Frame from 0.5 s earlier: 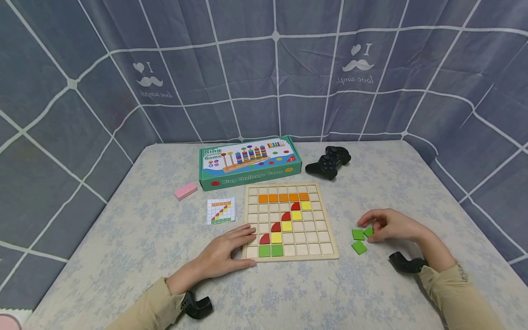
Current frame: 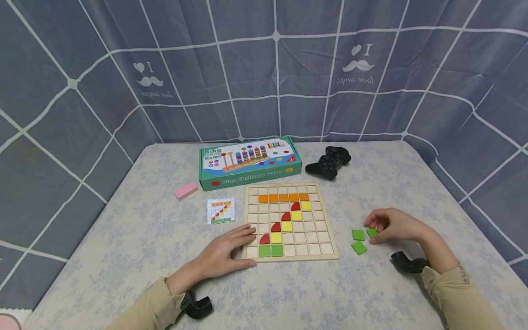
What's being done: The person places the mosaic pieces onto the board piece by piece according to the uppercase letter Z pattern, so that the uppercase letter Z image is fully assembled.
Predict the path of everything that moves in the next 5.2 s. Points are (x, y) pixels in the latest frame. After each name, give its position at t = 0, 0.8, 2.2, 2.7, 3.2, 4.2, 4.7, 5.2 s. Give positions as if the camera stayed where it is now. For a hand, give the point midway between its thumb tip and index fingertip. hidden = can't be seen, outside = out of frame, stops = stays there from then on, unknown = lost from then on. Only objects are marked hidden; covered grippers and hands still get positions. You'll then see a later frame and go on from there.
green square mosaic tile: (372, 233) (336, 237) (290, 249) stops
green square mosaic tile: (358, 235) (358, 235) (358, 235) (358, 235) (358, 235) (358, 234) (345, 234) (307, 243)
right hand: (366, 235) (337, 236) (299, 243) (326, 233) (342, 226) (354, 233) (344, 233) (306, 241)

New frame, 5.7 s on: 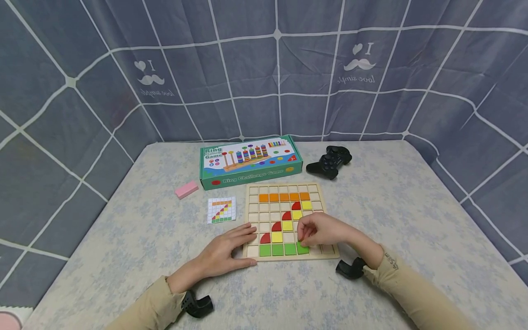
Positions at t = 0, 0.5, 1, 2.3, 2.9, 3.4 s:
right hand: (299, 244) (309, 248) (331, 244) (352, 250) (354, 250) unknown

